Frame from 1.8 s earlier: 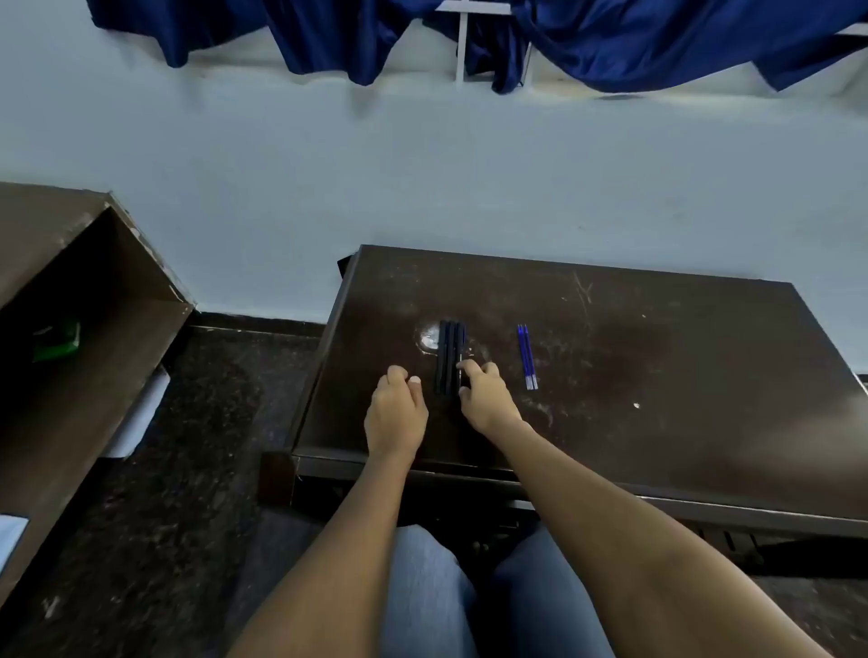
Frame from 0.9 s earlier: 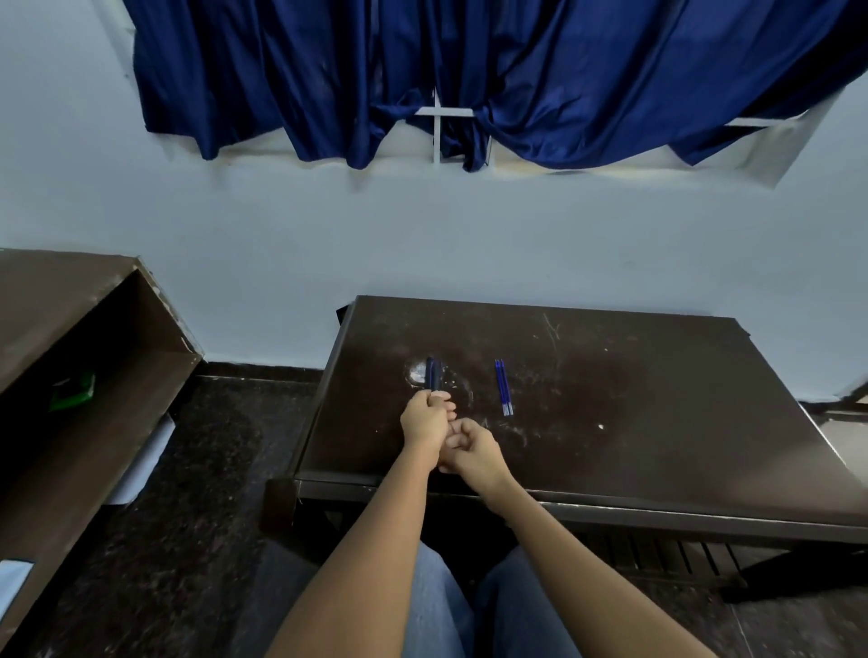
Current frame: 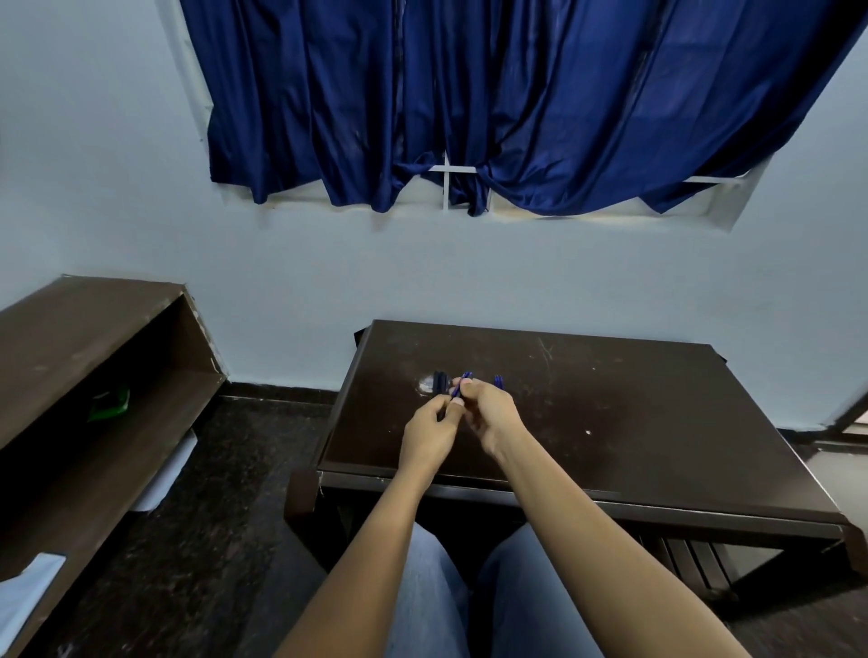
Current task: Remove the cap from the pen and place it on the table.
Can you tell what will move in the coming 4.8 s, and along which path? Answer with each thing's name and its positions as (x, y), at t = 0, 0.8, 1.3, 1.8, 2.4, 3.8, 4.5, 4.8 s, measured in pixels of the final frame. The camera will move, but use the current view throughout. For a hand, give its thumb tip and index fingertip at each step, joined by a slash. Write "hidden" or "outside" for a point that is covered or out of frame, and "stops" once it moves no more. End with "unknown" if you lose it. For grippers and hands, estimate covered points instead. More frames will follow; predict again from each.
black pen: (449, 402) (432, 406) (424, 407) (425, 404) (444, 402) (445, 400) (444, 408) (436, 403)
black pen cap with blue clip: (462, 383) (475, 399) (459, 405) hidden hidden hidden hidden hidden
black pen grip with blue tip: hidden (433, 395) (426, 393) (427, 391) (451, 384) (454, 380) (454, 392) (445, 383)
left hand: (459, 396)/(467, 409) (433, 415)/(444, 415) (425, 408)/(434, 409) (420, 407)/(431, 410) (443, 407)/(455, 415) (449, 398)/(462, 399) (454, 412)/(453, 403) (446, 404)/(448, 397)
right hand: (462, 387)/(451, 383) (474, 406)/(474, 406) (452, 410)/(459, 409) (435, 386)/(433, 399) (447, 393)/(438, 392) (455, 388)/(441, 389) (454, 401)/(446, 388) (440, 382)/(438, 383)

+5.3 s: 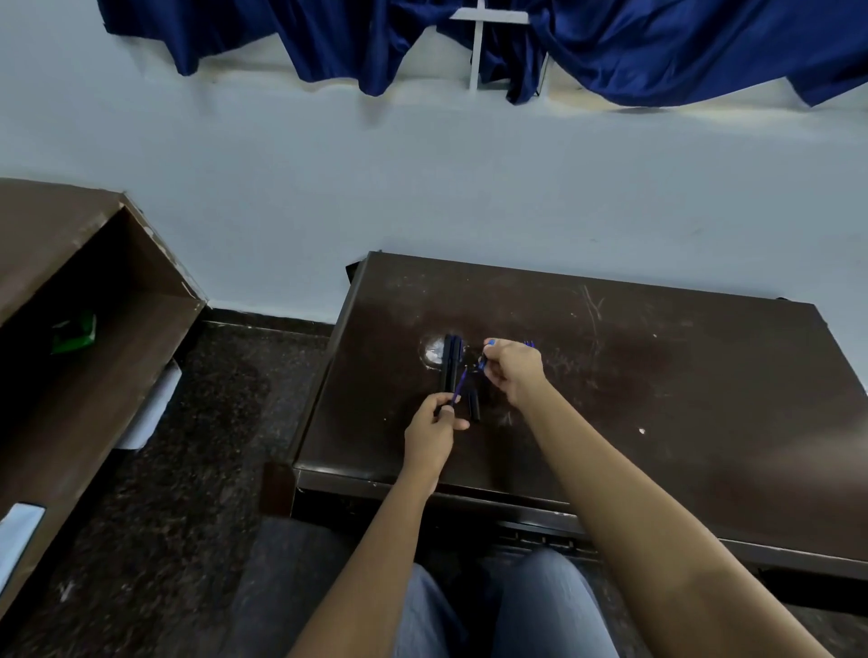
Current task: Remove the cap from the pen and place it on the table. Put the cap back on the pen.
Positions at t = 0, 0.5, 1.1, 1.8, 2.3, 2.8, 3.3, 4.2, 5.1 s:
black pen: (441, 408) (434, 401) (433, 382) (425, 372) (433, 378) (448, 389) (448, 393) (443, 385) (426, 375)
black pen grip with blue tip: (486, 353) (466, 381) (466, 386) (466, 386) (466, 386) (466, 386) (466, 386) hidden (467, 383)
blue ink refill: (460, 384) (451, 376) (475, 314) (474, 320) (465, 318) (472, 320) stops
blue ink refill: hidden hidden hidden hidden hidden (534, 374) (538, 371) (473, 337) (445, 338)
left hand: (448, 407)/(459, 397) (439, 398)/(446, 390) (437, 379)/(445, 368) (430, 371)/(438, 359) (438, 376)/(447, 365) (453, 387)/(463, 382) (452, 389)/(464, 387) (445, 380)/(465, 381) (425, 373)/(435, 353)
right hand: (485, 353)/(482, 346) (463, 374)/(470, 376) (475, 300)/(467, 296) (470, 316)/(460, 314) (472, 315)/(461, 305) (526, 373)/(540, 376) (531, 373)/(544, 381) (465, 355)/(458, 358) (460, 390)/(476, 388)

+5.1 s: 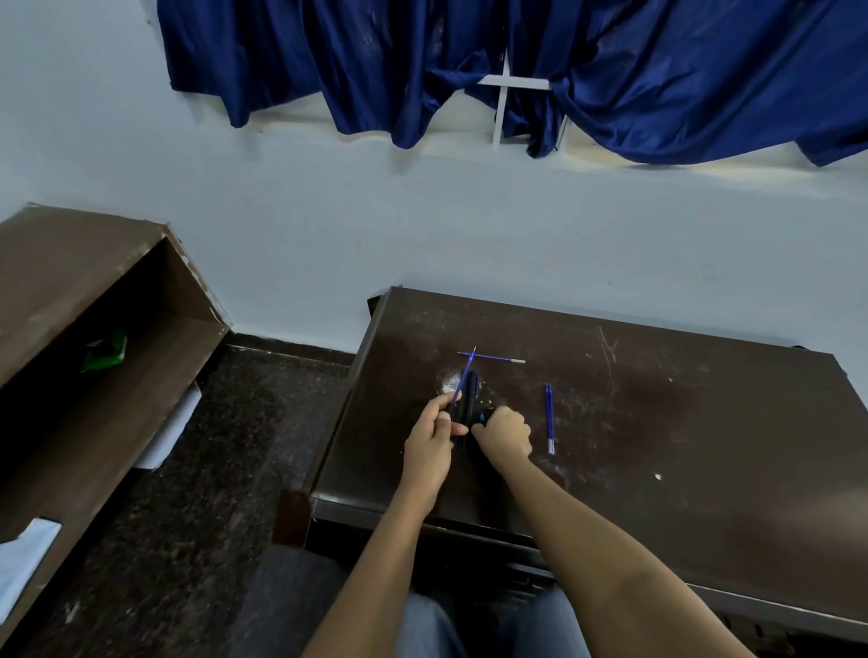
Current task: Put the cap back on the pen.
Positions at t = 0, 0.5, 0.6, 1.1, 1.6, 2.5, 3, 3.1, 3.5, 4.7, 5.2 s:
black pen: (445, 411) (462, 422) (468, 425) (476, 450) (500, 479) (498, 526) (501, 525) (498, 538) (497, 568) (507, 576) (501, 560)
black pen grip with blue tip: (483, 419) (517, 353) (524, 341) (544, 349) (535, 416) (531, 478) (532, 483) (535, 486) (539, 495) (547, 511) (535, 499)
blue ink refill: (464, 376) (484, 386) (490, 388) (507, 403) (514, 449) hidden hidden hidden hidden hidden hidden
left hand: (444, 410)/(453, 390) (460, 419)/(482, 406) (464, 421)/(486, 406) (473, 442)/(503, 427) (490, 466)/(514, 486) (493, 502)/(519, 516) (500, 512)/(506, 517) (496, 507)/(518, 529) (498, 512)/(537, 551) (519, 551)/(549, 580) (506, 533)/(538, 570)
right hand: (475, 426)/(491, 424) (512, 359)/(509, 357) (518, 345)/(514, 342) (536, 357)/(529, 356) (527, 421)/(520, 430) (520, 485)/(518, 507) (519, 488)/(516, 504) (522, 490)/(519, 506) (530, 495)/(530, 512) (541, 491)/(515, 488) (526, 486)/(516, 487)

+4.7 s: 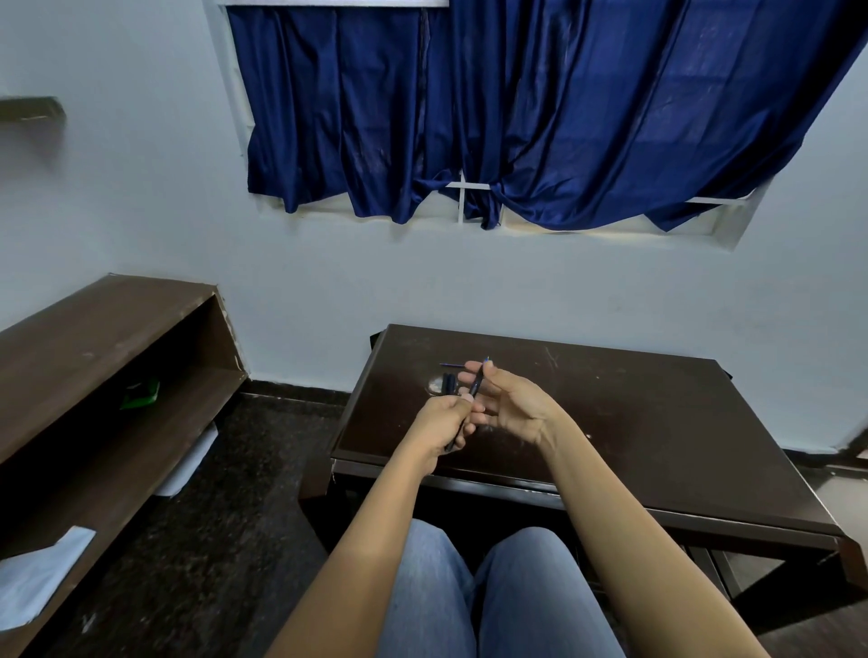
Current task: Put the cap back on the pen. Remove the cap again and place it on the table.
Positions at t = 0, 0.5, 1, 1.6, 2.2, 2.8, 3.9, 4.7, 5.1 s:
black pen: (464, 414) (460, 408) (458, 397) (450, 382) (428, 387) (439, 378) (445, 380) (472, 379) (473, 378)
black pen cap with blue clip: hidden hidden hidden hidden (466, 410) (468, 369) (453, 383) (473, 383) (475, 380)
black pen grip with blue tip: (481, 372) (476, 370) (473, 365) (466, 377) (437, 386) (448, 378) hidden hidden hidden
left hand: (468, 393)/(485, 407) (462, 392)/(480, 407) (462, 387)/(473, 400) (444, 392)/(444, 404) (422, 405)/(434, 412) (435, 397)/(447, 401) (438, 397)/(447, 408) (453, 422)/(453, 414) (449, 423)/(450, 417)
right hand: (480, 367)/(466, 370) (473, 370)/(467, 369) (469, 367)/(454, 360) (453, 376)/(451, 379) (463, 414)/(465, 396) (465, 372)/(468, 361) (439, 393)/(455, 378) (477, 393)/(481, 392) (476, 393)/(478, 395)

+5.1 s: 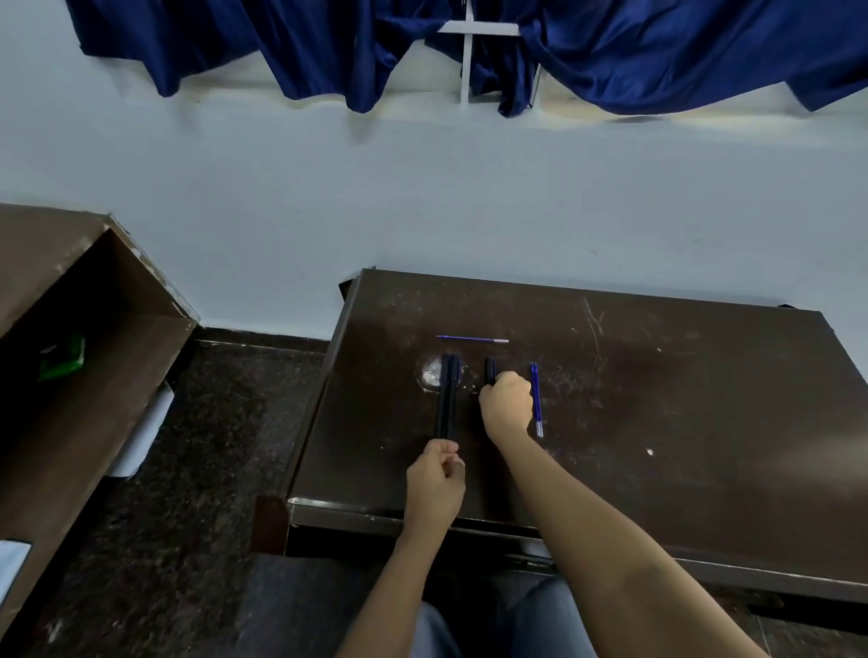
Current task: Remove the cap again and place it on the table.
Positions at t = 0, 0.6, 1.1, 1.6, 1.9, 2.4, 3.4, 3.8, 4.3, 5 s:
black pen: (490, 383) (494, 405) stops
black pen: (452, 396) (453, 389) (460, 397) (427, 421) (464, 477) (460, 487) (412, 448) (423, 457) (446, 470) (447, 505)
black pen cap with blue clip: (454, 366) (455, 367) (464, 368) (431, 383) (475, 418) (474, 419) (458, 424) hidden hidden hidden
black pen grip with blue tip: hidden hidden hidden hidden hidden hidden (418, 427) (430, 430) (458, 435) (458, 443)
left hand: (454, 459)/(455, 444) (444, 455)/(445, 440) (422, 441)/(429, 436) (422, 424)/(442, 431) (458, 458)/(469, 480) (460, 463)/(464, 488) (412, 448)/(431, 446) (423, 454)/(439, 455) (445, 460)/(459, 472) (455, 467)/(474, 481)
right hand: (491, 391)/(493, 392) (455, 392)/(465, 389) (453, 422)/(460, 422) (444, 443)/(449, 436) (463, 429)/(464, 436) (467, 426)/(463, 444) (468, 430)/(465, 422) (436, 436)/(436, 437) (428, 432)/(436, 439) (446, 438)/(442, 446)

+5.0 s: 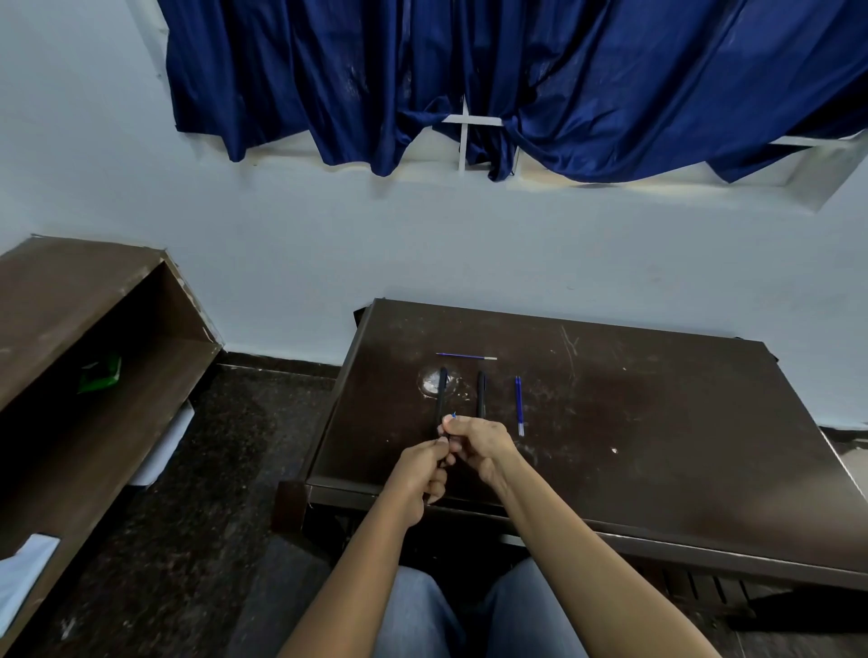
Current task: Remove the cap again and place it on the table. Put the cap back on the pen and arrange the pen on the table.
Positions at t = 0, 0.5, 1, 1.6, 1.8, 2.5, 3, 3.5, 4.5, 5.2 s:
black pen: (439, 457) (439, 434) (440, 437) (435, 437) (434, 439) (430, 435) (423, 439) (423, 435) (412, 422) (414, 424)
black pen grip with blue tip: (450, 422) (449, 413) (448, 415) (444, 417) (444, 417) (454, 394) (459, 394) (458, 402) stops
blue ink refill: hidden hidden hidden hidden hidden (443, 415) (436, 413) (438, 409) (459, 341) (453, 351)
left hand: (447, 440)/(462, 450) (444, 436)/(457, 440) (442, 438)/(454, 446) (440, 433)/(448, 435) (440, 433)/(445, 434) (435, 432)/(444, 432) (427, 436)/(438, 435) (428, 429)/(438, 429) (419, 416)/(429, 415) (422, 419)/(432, 417)
right hand: (441, 422)/(437, 428) (440, 419)/(436, 415) (437, 423)/(435, 424) (444, 429)/(431, 414) (435, 423)/(432, 417) (451, 397)/(447, 391) (466, 399)/(456, 397) (459, 396)/(454, 394) (462, 340)/(453, 342) (453, 352)/(451, 352)

